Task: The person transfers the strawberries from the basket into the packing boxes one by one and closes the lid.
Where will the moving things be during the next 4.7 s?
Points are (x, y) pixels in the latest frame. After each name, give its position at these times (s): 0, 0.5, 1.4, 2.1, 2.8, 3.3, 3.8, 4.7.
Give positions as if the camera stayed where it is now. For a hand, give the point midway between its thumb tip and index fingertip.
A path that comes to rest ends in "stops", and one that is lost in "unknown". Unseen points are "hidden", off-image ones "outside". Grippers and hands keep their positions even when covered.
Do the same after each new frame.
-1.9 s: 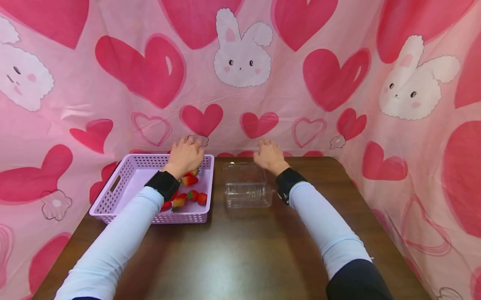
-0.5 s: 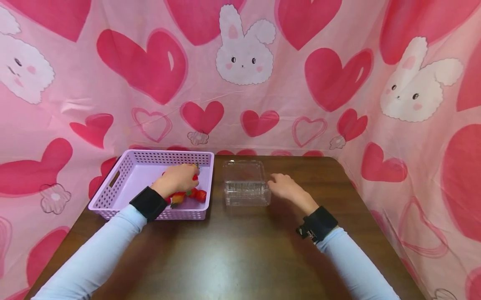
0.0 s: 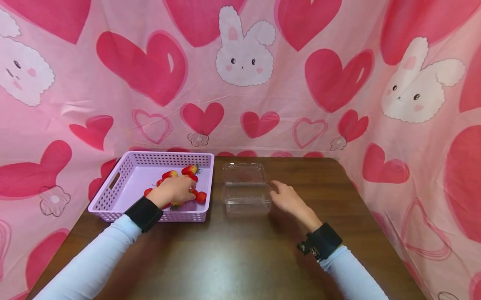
left hand: (194, 197) (193, 201) (197, 198) (202, 196) stops
right hand: (272, 187) (272, 199) stops

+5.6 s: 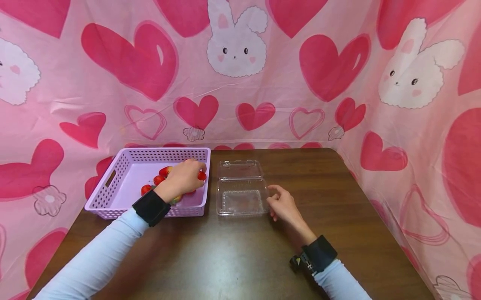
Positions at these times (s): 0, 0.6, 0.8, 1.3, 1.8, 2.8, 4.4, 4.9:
small round red strawberry: (201, 176) (209, 174) (211, 175) (217, 178) (223, 180) (230, 188) (234, 195) (235, 197)
left hand: (203, 178) (212, 177) (214, 178) (220, 181) (226, 184) (235, 194) (237, 199) (238, 200)

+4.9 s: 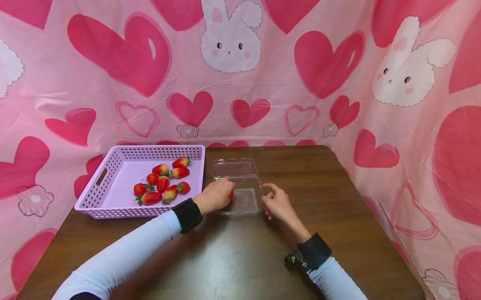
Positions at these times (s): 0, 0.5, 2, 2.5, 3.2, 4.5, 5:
left hand: (233, 198) (233, 199) (227, 184) (216, 178) (197, 174) (187, 178) (186, 182)

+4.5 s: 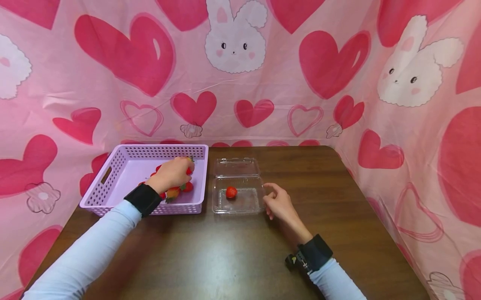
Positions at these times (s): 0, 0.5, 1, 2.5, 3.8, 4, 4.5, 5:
red strawberry with green leaves: (187, 187) (187, 187) (187, 187) (189, 187) (191, 182) (192, 181) (192, 178) (196, 173)
left hand: (190, 177) (190, 181) (190, 186) (190, 189) (193, 185) (194, 185) (193, 181) (197, 176)

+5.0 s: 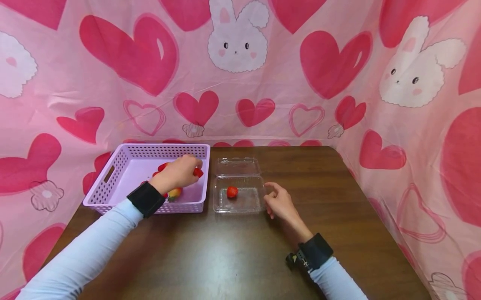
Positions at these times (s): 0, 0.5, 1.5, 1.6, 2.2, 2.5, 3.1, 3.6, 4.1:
red strawberry with green leaves: (198, 172) (206, 171) (218, 182) (220, 184) (225, 191) (227, 193) (231, 197) stops
left hand: (199, 175) (206, 174) (221, 186) (223, 187) (227, 195) (230, 198) (233, 201) stops

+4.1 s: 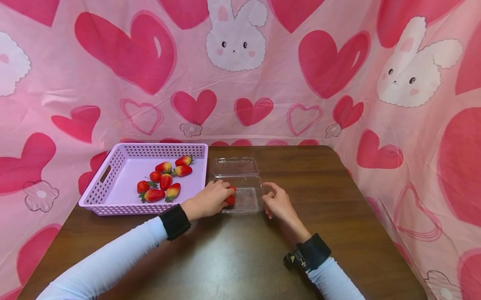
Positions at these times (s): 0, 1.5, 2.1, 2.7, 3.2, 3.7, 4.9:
left hand: (231, 203) (230, 206) (223, 181) (206, 178) (199, 179) (186, 182) (178, 191)

